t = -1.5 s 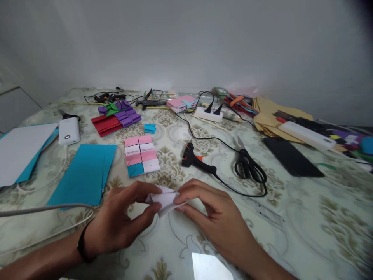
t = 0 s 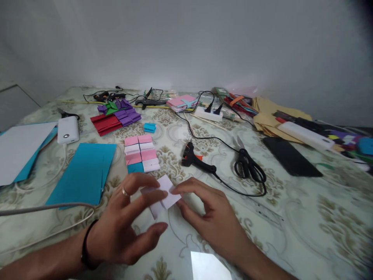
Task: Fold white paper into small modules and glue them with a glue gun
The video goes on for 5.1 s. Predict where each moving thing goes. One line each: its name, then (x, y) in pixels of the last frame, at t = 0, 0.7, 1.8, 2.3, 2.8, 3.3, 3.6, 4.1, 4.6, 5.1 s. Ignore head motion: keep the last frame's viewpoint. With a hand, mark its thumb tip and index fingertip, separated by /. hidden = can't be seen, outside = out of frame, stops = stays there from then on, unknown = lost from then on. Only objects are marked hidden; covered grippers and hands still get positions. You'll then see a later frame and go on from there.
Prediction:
small folded white paper: (164, 195) (170, 200) (163, 195) (164, 199) (163, 200) (163, 198) (164, 196) (166, 199) (167, 198) (167, 193)
left hand: (162, 220)/(168, 196) (168, 215)/(170, 194) (153, 183)/(161, 174) (165, 199)/(178, 197) (166, 224)/(177, 188) (171, 230)/(168, 191) (160, 201)/(167, 189) (162, 207)/(172, 191) (163, 209)/(176, 199) (151, 198)/(172, 185)
right hand: (180, 199)/(171, 197) (182, 191)/(176, 196) (169, 208)/(166, 193) (169, 203)/(170, 207) (170, 205)/(170, 210) (179, 193)/(176, 199) (180, 193)/(176, 198) (175, 205)/(168, 202) (177, 205)/(167, 210) (178, 197)/(174, 185)

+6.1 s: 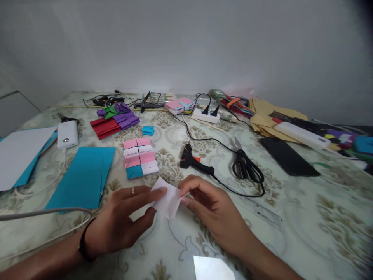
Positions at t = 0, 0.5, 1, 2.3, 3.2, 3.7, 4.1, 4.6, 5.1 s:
small folded white paper: (167, 198) (171, 211) (177, 211) (168, 204) (166, 202) (163, 206) (167, 202) (168, 198) (163, 204)
left hand: (151, 205)/(175, 190) (159, 218)/(170, 186) (167, 230)/(170, 229) (163, 213)/(157, 215) (161, 209)/(163, 193) (160, 207)/(169, 204) (157, 199)/(160, 200) (162, 200)/(163, 201) (157, 195)/(158, 190)
right hand: (178, 195)/(179, 198) (184, 197)/(183, 211) (174, 214)/(172, 196) (170, 200)/(177, 213) (181, 202)/(172, 209) (171, 204)/(166, 213) (173, 200)/(167, 199) (170, 198)/(173, 209) (170, 199)/(173, 209)

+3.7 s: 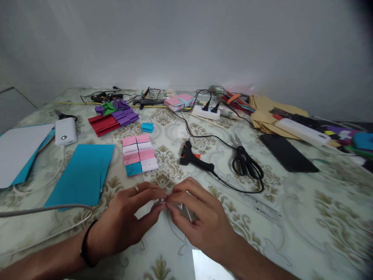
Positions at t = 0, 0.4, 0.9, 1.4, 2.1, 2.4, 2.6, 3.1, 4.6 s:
small folded white paper: (163, 203) (167, 199) (167, 194) (163, 201) (164, 203) (166, 208) (170, 215) (169, 213) (173, 209)
left hand: (160, 203)/(169, 200) (156, 196)/(159, 197) (161, 197)/(162, 198) (157, 192)/(157, 186) (153, 193)/(149, 193) (148, 198)/(149, 196) (151, 208)/(156, 201) (161, 202)/(164, 211) (152, 211)/(170, 207)
right hand: (171, 201)/(166, 209) (172, 197)/(167, 196) (170, 195)/(173, 205) (170, 195)/(173, 206) (184, 200)/(168, 206) (188, 214)/(168, 210) (169, 211)/(175, 211) (166, 206)/(173, 212) (172, 209)/(174, 211)

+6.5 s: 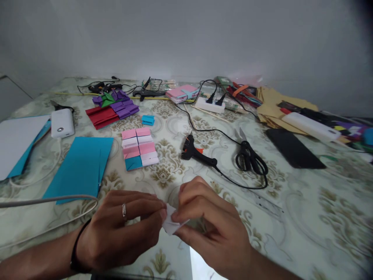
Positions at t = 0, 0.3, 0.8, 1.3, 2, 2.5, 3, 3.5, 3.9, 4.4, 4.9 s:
small folded white paper: (171, 220) (172, 224) (169, 223) (170, 219) (169, 205) (168, 212) (169, 204) (168, 204) (168, 211) (169, 210) (167, 205)
left hand: (157, 215)/(165, 225) (158, 220)/(175, 225) (160, 224)/(163, 228) (162, 214)/(165, 212) (166, 207)/(168, 212) (159, 213)/(167, 219) (151, 195)/(161, 197) (161, 200)/(165, 203) (152, 200)/(159, 209) (160, 202)/(165, 210) (152, 202)/(158, 209)
right hand: (170, 218)/(173, 226) (176, 219)/(177, 237) (175, 217)/(173, 231) (181, 212)/(178, 224) (178, 203)/(179, 213) (177, 211)/(181, 221) (184, 204)/(181, 211) (172, 199)/(172, 209) (178, 207)/(177, 219) (174, 206)/(175, 216) (184, 206)/(183, 212)

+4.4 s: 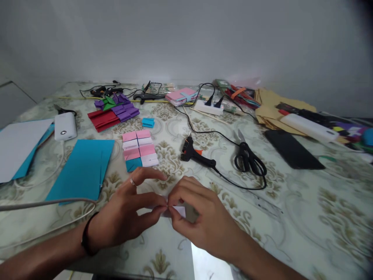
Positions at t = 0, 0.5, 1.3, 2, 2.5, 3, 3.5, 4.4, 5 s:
small folded white paper: (169, 210) (167, 205) (165, 213) (165, 201) (161, 196) (167, 187) (164, 189) (165, 188) (164, 191)
left hand: (159, 202)/(165, 210) (153, 202)/(158, 208) (152, 205)/(160, 211) (157, 204)/(171, 193) (158, 195)/(164, 197) (157, 195)/(162, 195) (158, 192)/(153, 179) (161, 199)/(165, 183) (157, 195)/(157, 186)
right hand: (174, 206)/(174, 215) (183, 206)/(182, 211) (174, 210)/(172, 219) (173, 194)/(176, 201) (168, 203)/(165, 192) (180, 194)/(172, 193) (179, 189)/(174, 195) (173, 195)/(171, 191) (174, 191)/(170, 173)

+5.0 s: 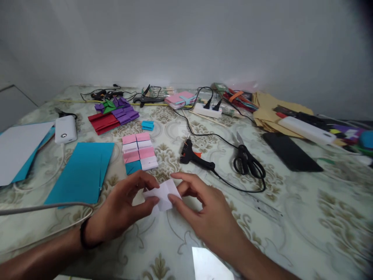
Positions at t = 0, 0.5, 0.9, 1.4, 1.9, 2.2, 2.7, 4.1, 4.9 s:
small folded white paper: (164, 194) (162, 198) (163, 195) (165, 197) (166, 202) (163, 200) (165, 202) (164, 199) (162, 213)
left hand: (157, 198)/(157, 189) (158, 197)/(160, 192) (158, 193)/(161, 184) (164, 208)/(164, 190) (163, 205)/(162, 205) (162, 196)/(159, 200) (161, 203)/(164, 209) (157, 200)/(159, 205) (156, 209)/(156, 222)
right hand: (174, 194)/(169, 176) (174, 196)/(161, 191) (166, 201)/(161, 184) (171, 194)/(165, 187) (168, 201)/(159, 200) (172, 200)/(163, 205) (171, 203)/(167, 210) (177, 198)/(173, 208) (171, 208)/(166, 217)

